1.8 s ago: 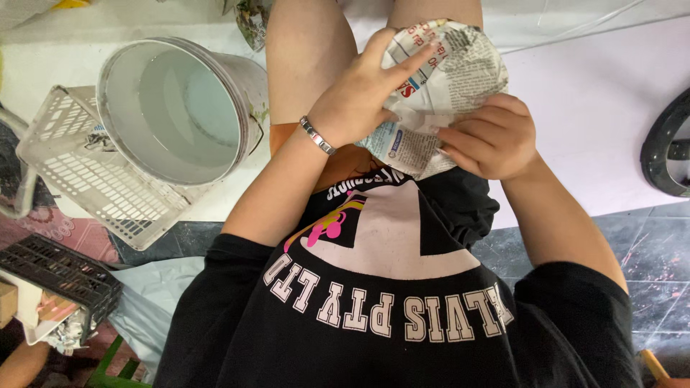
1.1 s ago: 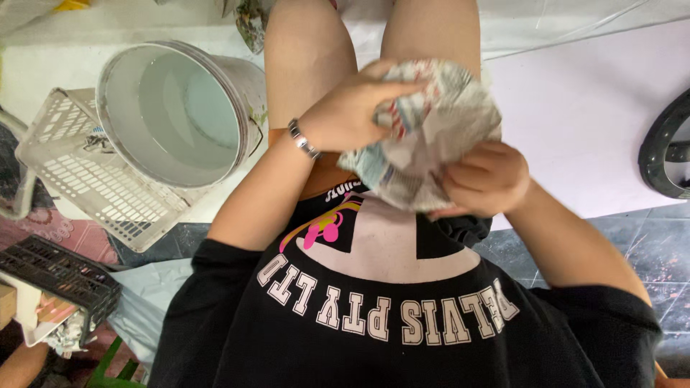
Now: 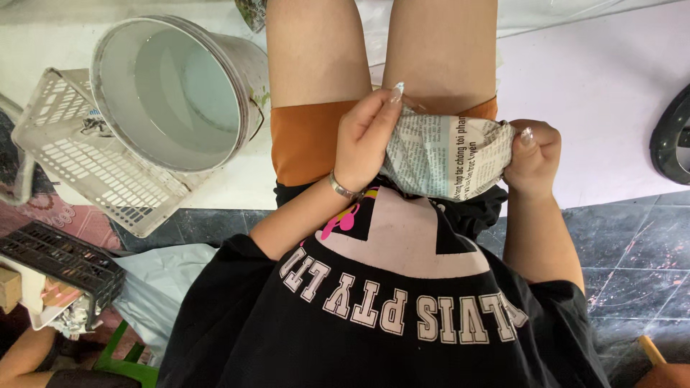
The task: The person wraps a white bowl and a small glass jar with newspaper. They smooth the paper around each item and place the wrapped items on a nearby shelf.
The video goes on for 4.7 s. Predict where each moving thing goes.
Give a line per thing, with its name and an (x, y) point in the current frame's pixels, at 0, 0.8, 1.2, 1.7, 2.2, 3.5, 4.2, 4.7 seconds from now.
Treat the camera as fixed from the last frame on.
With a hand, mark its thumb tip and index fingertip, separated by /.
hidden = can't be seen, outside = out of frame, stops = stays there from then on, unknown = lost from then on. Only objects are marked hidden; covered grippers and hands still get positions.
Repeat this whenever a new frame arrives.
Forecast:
newspaper-wrapped bowl: (446, 154) (450, 146) (450, 142) (454, 146) (468, 112) (445, 143) (442, 129) (445, 125)
left hand: (401, 102)/(414, 105) (412, 99)/(400, 126) (414, 90)/(401, 119) (431, 94)/(418, 115) (409, 109)/(413, 87) (400, 97)/(405, 104) (378, 92)/(395, 99) (374, 105)/(392, 109)
right hand: (526, 138)/(506, 149) (524, 126)/(518, 105) (522, 114)/(510, 103) (528, 102)/(512, 132) (553, 93)/(523, 78) (517, 99)/(491, 117) (573, 112)/(556, 81) (496, 141)/(520, 100)

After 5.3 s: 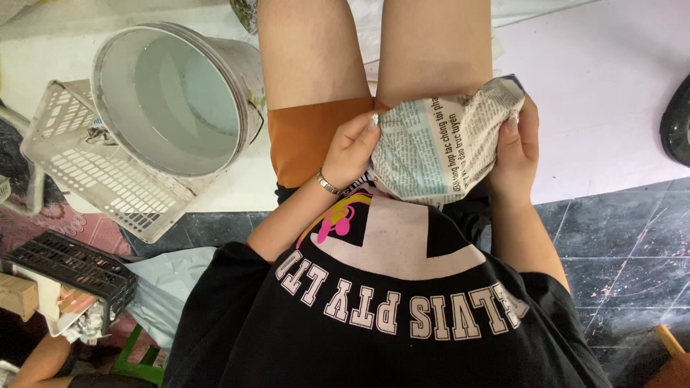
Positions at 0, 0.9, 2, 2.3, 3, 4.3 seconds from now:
newspaper-wrapped bowl: (439, 147) (434, 163) (424, 159) (422, 164) (415, 111) outside
left hand: (376, 124)/(393, 116) (386, 134)/(389, 147) (412, 112)/(422, 113) (415, 124)/(420, 128) (308, 56)/(343, 30) (349, 73)/(376, 35)
right hand: (511, 125)/(508, 99) (497, 132)/(484, 127) (495, 129)/(471, 109) (476, 146)/(486, 115) (497, 55)/(469, 63) (459, 38)/outside

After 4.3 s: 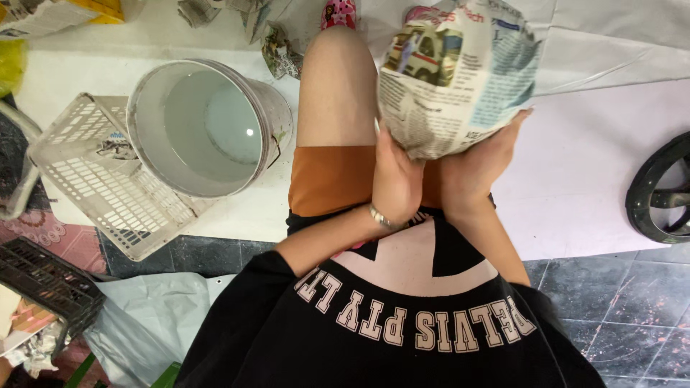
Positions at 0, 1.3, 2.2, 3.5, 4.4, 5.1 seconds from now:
newspaper-wrapped bowl: (457, 78) (410, 162) (413, 133) (412, 152) (411, 148) (399, 40)
left hand: (380, 125)/(402, 100) (354, 128)/(371, 147) (349, 102)/(353, 59) (386, 107)/(381, 106) (383, 107)/(380, 101) outside/(341, 2)
right hand: (473, 112)/(508, 90) (463, 127)/(460, 147) (413, 192)/(419, 193) outside outside outside

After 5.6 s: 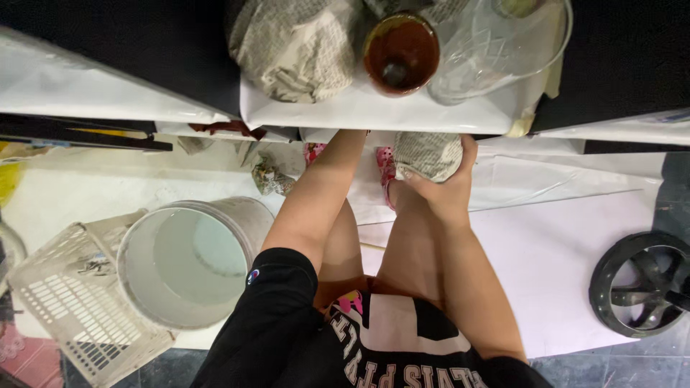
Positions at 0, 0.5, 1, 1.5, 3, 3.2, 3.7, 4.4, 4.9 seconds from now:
small newspaper-wrapped bundle: (428, 154) (426, 122) hidden hidden hidden hidden hidden hidden hidden
newspaper sheet with colored stripes: hidden hidden hidden hidden (540, 97) (540, 98) (527, 90) (417, 208) (407, 212)
left hand: (376, 77)/(372, 72) (375, 82)/(373, 76) (356, 136)/(354, 121) (368, 145)/(368, 131) (342, 189)/(327, 168) (342, 190)/(327, 167) (338, 187)/(323, 164) (386, 215)/(391, 209) (385, 222)/(384, 220)
right hand: (409, 174)/(456, 131) (401, 120)/(442, 87) (394, 76)/(413, 49) (389, 80)/(405, 58) (473, 107)/(488, 101) (484, 102)/(491, 101) (496, 97)/(495, 92) (457, 210)/(453, 207) (399, 235)/(424, 214)

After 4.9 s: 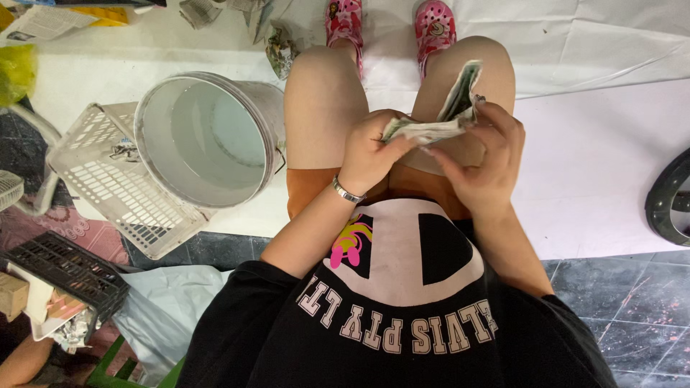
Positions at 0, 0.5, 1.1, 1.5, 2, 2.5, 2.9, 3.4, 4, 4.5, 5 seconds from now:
newspaper sheet with colored stripes: (444, 119) (434, 128) (465, 114) (458, 141) (357, 231) (363, 210) (370, 199) (360, 169) (379, 169) (505, 56) (490, 61)
left hand: (414, 132)/(412, 129) (357, 90)/(369, 69) (379, 161)/(407, 148) (401, 192)/(425, 187) (324, 183)/(345, 171) (355, 103)/(387, 129) (394, 104)/(426, 108) (418, 118)/(433, 97) (409, 125)/(435, 81) (389, 132)/(384, 79) (428, 162)/(433, 112)
right hand: (431, 148)/(468, 121) (491, 157)/(489, 147) (559, 133)/(571, 130) (519, 163)/(518, 153) (511, 141)/(487, 123) (425, 139)/(424, 96) (406, 149)/(396, 105) (422, 145)/(417, 145) (424, 141)/(417, 126) (535, 101)/(557, 68) (506, 116)/(540, 83)

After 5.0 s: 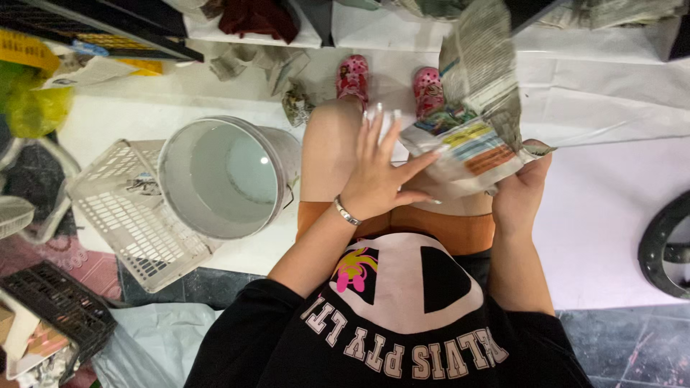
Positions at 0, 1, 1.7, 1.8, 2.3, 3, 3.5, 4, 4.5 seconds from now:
newspaper sheet with colored stripes: (480, 116) (462, 151) (476, 152) (483, 147) (475, 168) (449, 179) (466, 181) (458, 184) (457, 180)
left hand: (428, 198)/(432, 154) (432, 207)/(459, 213) (410, 197)/(444, 199) (392, 186)/(421, 178) (407, 180)/(421, 162) (440, 208)/(448, 163) (437, 211)/(455, 172) (437, 216)/(435, 166) (431, 216)/(433, 167)
right hand: (496, 162)/(523, 135) (508, 161)/(591, 118) (518, 125)/(523, 128) (523, 136)/(521, 129) (498, 167)/(501, 157) (491, 151)/(453, 131) (456, 152)/(438, 136) (468, 164)/(481, 155) (473, 153)/(490, 156)

